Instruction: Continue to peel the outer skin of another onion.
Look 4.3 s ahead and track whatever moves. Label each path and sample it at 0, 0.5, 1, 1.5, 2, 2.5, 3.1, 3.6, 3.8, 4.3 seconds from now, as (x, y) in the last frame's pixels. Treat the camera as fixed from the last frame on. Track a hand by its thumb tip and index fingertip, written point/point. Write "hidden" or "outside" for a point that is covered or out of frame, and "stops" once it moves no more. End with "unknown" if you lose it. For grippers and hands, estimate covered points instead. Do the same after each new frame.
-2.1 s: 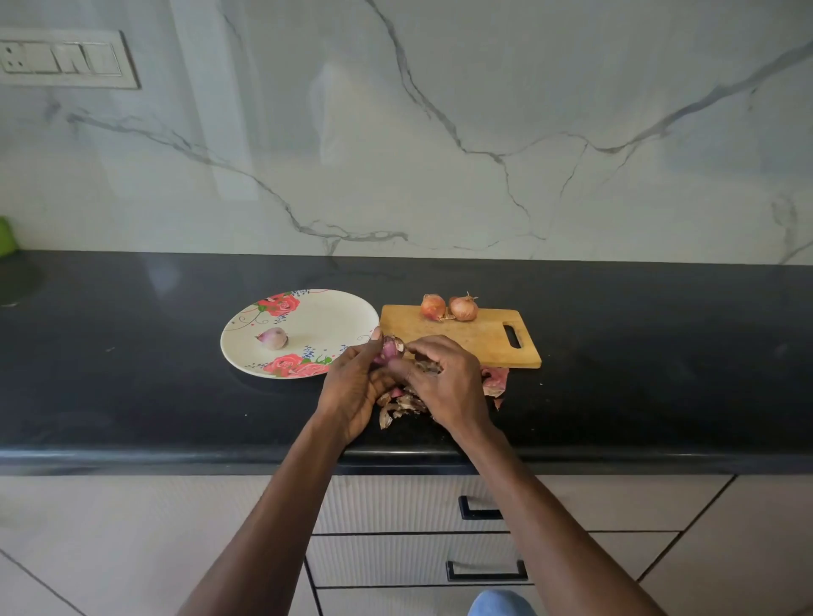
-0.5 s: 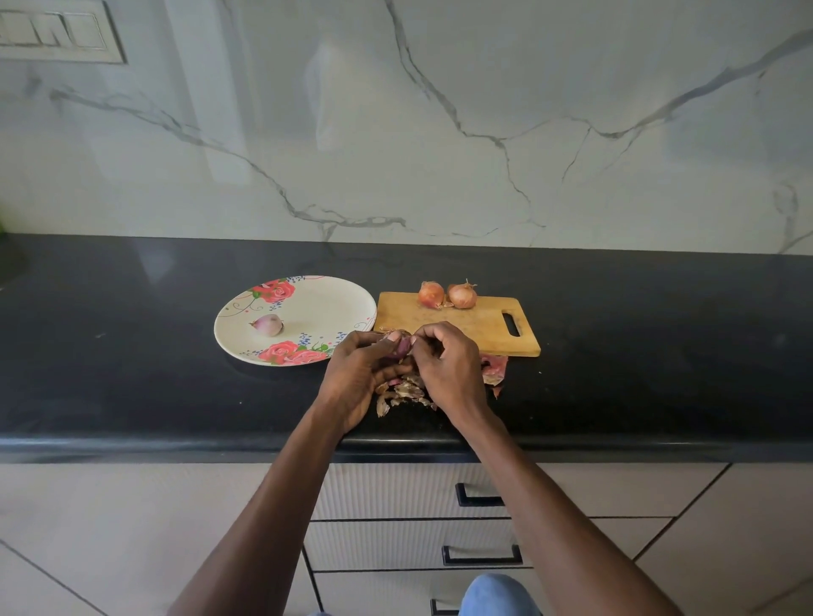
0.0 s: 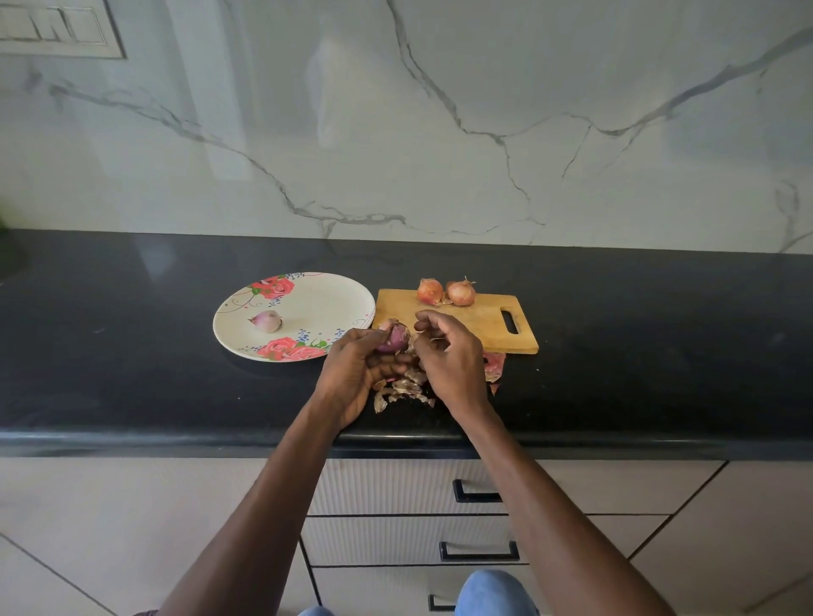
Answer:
left hand: (391, 331)/(402, 340) (394, 333)/(398, 342) (392, 325)/(401, 338) (396, 327)/(388, 328) (400, 334)/(393, 333) (375, 315)/(400, 343) (387, 318)/(398, 341) (384, 315)/(401, 344) (377, 316)/(400, 340) (392, 322)/(404, 340)
right hand: (414, 336)/(417, 319) (406, 339)/(409, 326) (406, 337)/(406, 328) (407, 340)/(405, 334) (412, 336)/(409, 344) (424, 335)/(420, 333) (412, 333)/(408, 318) (420, 339)/(421, 340) (406, 335)/(410, 322) (400, 339)/(402, 327)

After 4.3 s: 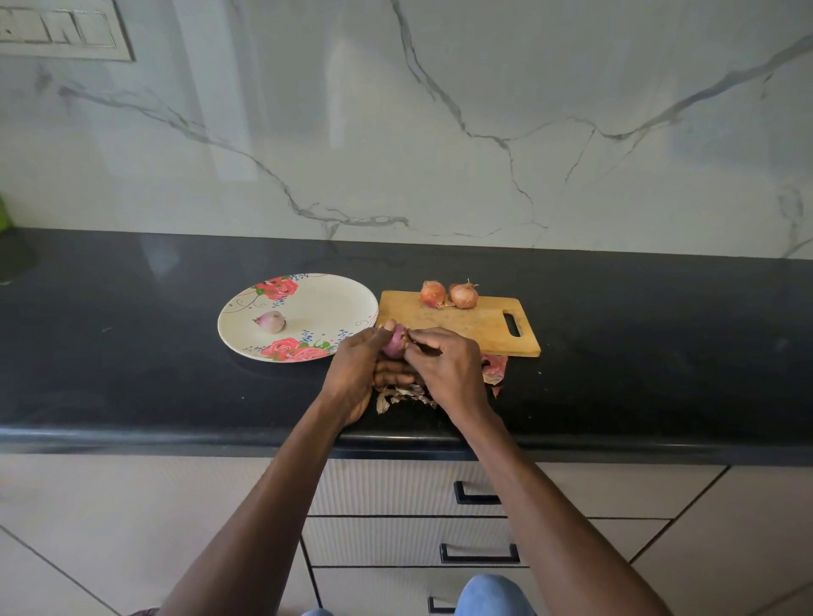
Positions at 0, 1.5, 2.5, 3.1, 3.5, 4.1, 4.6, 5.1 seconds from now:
left hand: (395, 324)/(407, 342) (397, 329)/(399, 335) (385, 324)/(403, 342) (380, 309)/(399, 343) (386, 315)/(404, 346) (386, 313)/(401, 341) (391, 323)/(404, 343) (387, 317)/(404, 342)
right hand: (403, 340)/(405, 329) (423, 332)/(419, 335) (437, 330)/(441, 314) (414, 335)/(410, 326) (421, 338)/(420, 338) (414, 338)/(411, 333) (418, 338)/(419, 342) (422, 340)/(421, 343)

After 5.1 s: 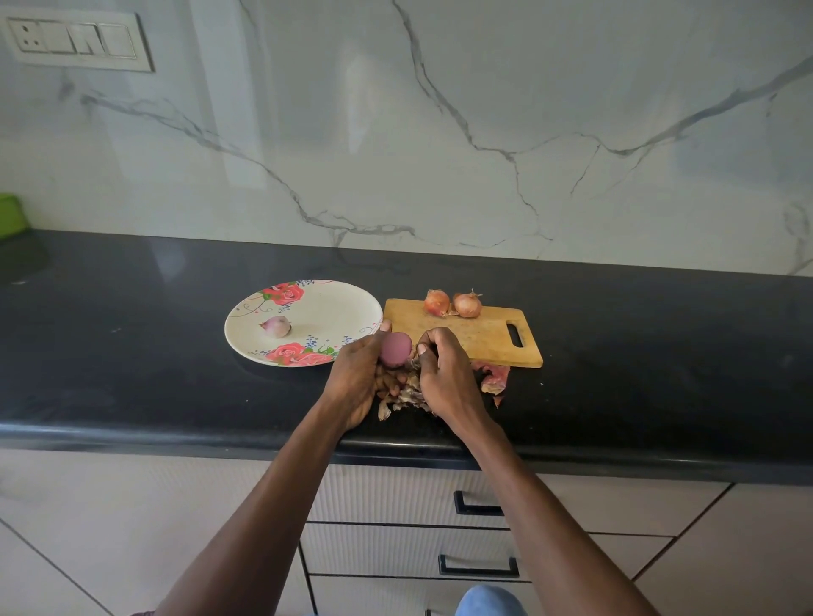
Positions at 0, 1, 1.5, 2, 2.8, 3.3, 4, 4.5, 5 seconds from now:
left hand: (391, 324)/(407, 349) (382, 319)/(406, 346) (396, 333)/(409, 344) (400, 339)/(409, 341) (404, 347)/(410, 340) (401, 347)/(393, 339) (402, 350)/(393, 335) (398, 349)/(399, 335) (388, 338)/(397, 337)
right hand: (424, 347)/(423, 351) (397, 353)/(405, 330) (422, 340)/(413, 338) (407, 342)/(404, 343) (425, 341)/(424, 364) (419, 341)/(413, 337) (421, 351)/(418, 349) (432, 348)/(427, 342) (402, 349)/(408, 335)

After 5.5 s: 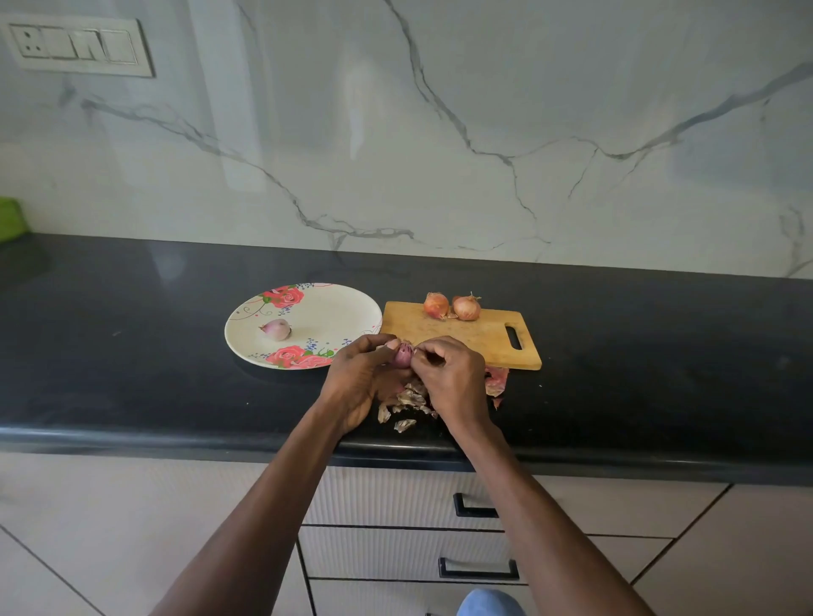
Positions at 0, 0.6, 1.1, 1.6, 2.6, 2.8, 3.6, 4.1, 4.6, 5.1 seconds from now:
left hand: (397, 346)/(399, 344) (382, 341)/(398, 347) (379, 338)/(401, 352) (397, 325)/(413, 353) (409, 348)/(417, 346) (406, 352)/(417, 347) (400, 343)/(413, 343) (397, 333)/(409, 343) (394, 333)/(406, 344) (404, 340)/(412, 348)
right hand: (412, 353)/(414, 354) (434, 349)/(432, 336) (432, 347)/(425, 338) (418, 333)/(411, 356) (426, 346)/(420, 346) (433, 341)/(426, 341) (454, 339)/(450, 339) (411, 343)/(416, 326) (403, 348)/(410, 331) (406, 351)/(412, 364)

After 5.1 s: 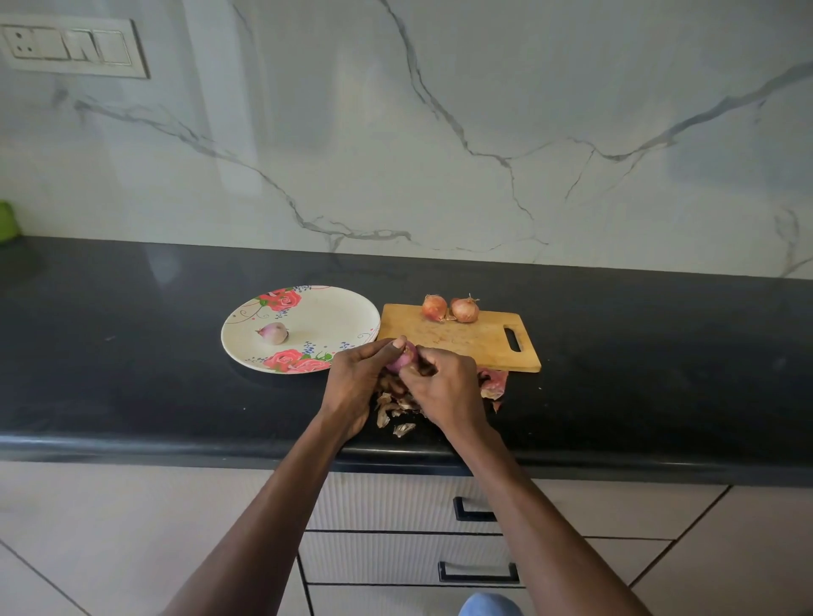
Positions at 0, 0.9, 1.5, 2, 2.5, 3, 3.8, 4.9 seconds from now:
left hand: (402, 343)/(411, 351) (401, 344)/(411, 353) (399, 343)/(409, 349) (394, 340)/(407, 345) (403, 348)/(412, 347) (398, 349)/(406, 346) (381, 341)/(392, 344) (398, 350)/(412, 347)
right hand: (405, 355)/(411, 367) (408, 355)/(416, 374) (405, 353)/(405, 368) (409, 351)/(410, 345) (407, 353)/(419, 361) (409, 351)/(423, 357) (425, 353)/(434, 356) (411, 352)/(407, 357)

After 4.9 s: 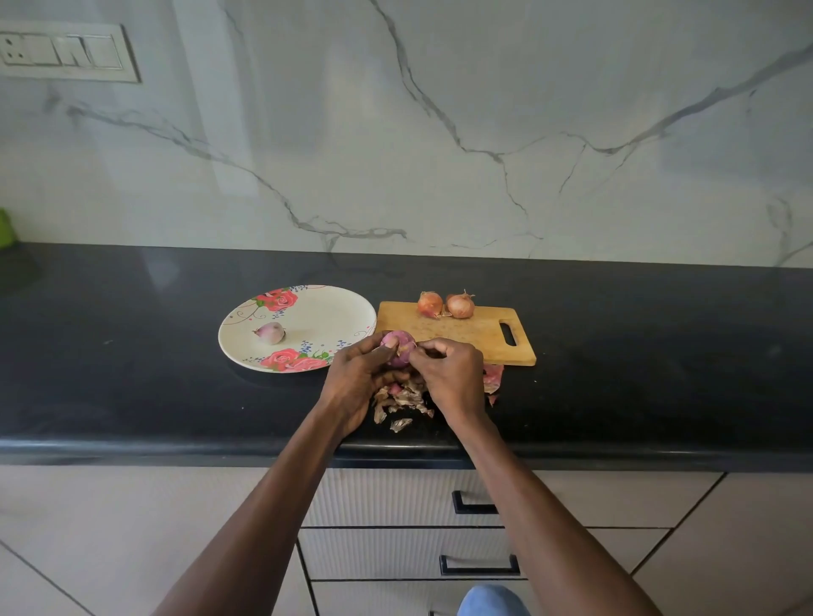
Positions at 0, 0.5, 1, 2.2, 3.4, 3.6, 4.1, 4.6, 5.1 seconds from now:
left hand: (393, 346)/(407, 343) (386, 339)/(401, 344) (383, 326)/(403, 344) (402, 352)/(399, 336) (391, 345)/(395, 339) (389, 345)/(387, 337) (395, 352)/(393, 333) (402, 351)/(396, 340) (400, 350)/(397, 338)
right hand: (406, 348)/(403, 354) (409, 345)/(413, 360) (418, 345)/(411, 348) (402, 350)/(407, 345) (432, 348)/(425, 342) (424, 347)/(416, 345) (405, 350)/(405, 341) (408, 347)/(412, 357) (409, 343)/(412, 354)

